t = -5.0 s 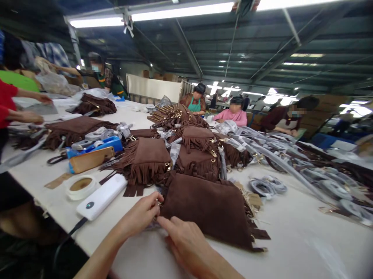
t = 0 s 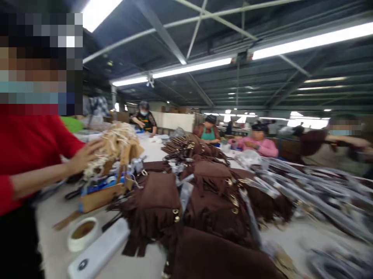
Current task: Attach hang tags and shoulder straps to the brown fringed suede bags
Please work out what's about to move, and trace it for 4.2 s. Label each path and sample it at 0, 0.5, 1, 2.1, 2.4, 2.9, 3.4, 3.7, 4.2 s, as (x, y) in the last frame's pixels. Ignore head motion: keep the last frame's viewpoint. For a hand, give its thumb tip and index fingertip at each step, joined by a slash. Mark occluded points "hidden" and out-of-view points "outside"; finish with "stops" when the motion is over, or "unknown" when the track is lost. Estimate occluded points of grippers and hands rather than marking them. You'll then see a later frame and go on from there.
bundle of kraft hang tags with strings: (115, 149) (115, 149) (115, 149) (148, 255) (143, 269) (129, 271) (120, 274) outside outside
left hand: (172, 227)/(176, 220) (152, 202)/(161, 205) (130, 250)/(144, 229) (148, 258)/(158, 244) (144, 256)/(150, 232) outside/(137, 250) outside/(131, 252) outside/(151, 248) outside/(168, 260)

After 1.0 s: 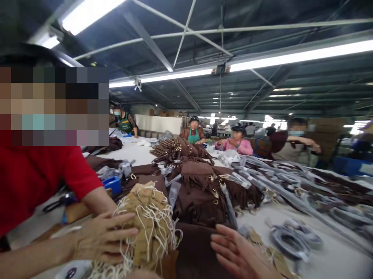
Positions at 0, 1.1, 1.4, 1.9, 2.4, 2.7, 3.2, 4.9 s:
bundle of kraft hang tags with strings: (145, 229) (145, 248) (140, 259) (128, 262) (119, 263) (125, 271) (138, 269) (137, 263)
left hand: (127, 242)/(139, 224) (142, 251)/(152, 238) (139, 250)/(144, 228) (145, 270)/(132, 244) outside/(127, 245) outside/(146, 242) outside/(161, 251) (141, 251)/(143, 233)

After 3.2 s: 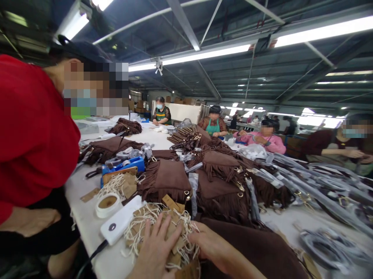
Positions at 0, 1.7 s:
left hand: (177, 264)/(183, 226) (165, 223)/(166, 208)
right hand: (183, 240)/(172, 229) (188, 233)/(169, 242)

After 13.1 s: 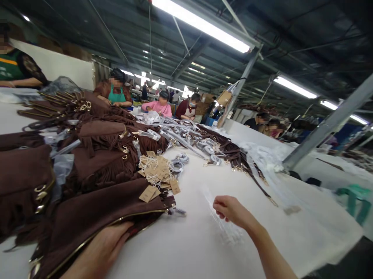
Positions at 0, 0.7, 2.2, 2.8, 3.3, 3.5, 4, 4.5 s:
brown fringed suede bag: (99, 221) (98, 220) (107, 214) stops
coiled wrapped shoulder strap with gold clasp: (176, 166) (176, 166) (176, 166) (176, 166) (176, 163) (181, 159) (176, 161) (128, 209)
left hand: (130, 232)/(142, 225) (137, 233)/(144, 222) unknown
right hand: (216, 208)/(216, 215) (234, 277)/outside unknown

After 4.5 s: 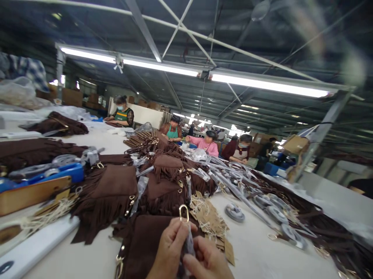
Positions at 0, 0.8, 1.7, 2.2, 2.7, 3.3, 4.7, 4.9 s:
brown fringed suede bag: (153, 243) (153, 243) (153, 243) (153, 243) (153, 243) (153, 243) (175, 257) (171, 253)
coiled wrapped shoulder strap with gold clasp: (188, 244) (180, 255) (176, 256) (178, 258) (175, 258) (175, 261) outside outside
left hand: (186, 223)/(193, 228) (194, 239)/(196, 250) (190, 231)/(193, 255) (185, 224)/(187, 242) (184, 226)/(188, 242) (189, 233)/(197, 230) (154, 239)/(152, 250) (152, 234)/(151, 245)
right hand: (183, 258)/(187, 258) (190, 220)/(191, 231) (191, 211)/(194, 211) (229, 219)/(220, 233) (216, 227)/(206, 239) (199, 232)/(192, 249) outside (168, 267)/outside

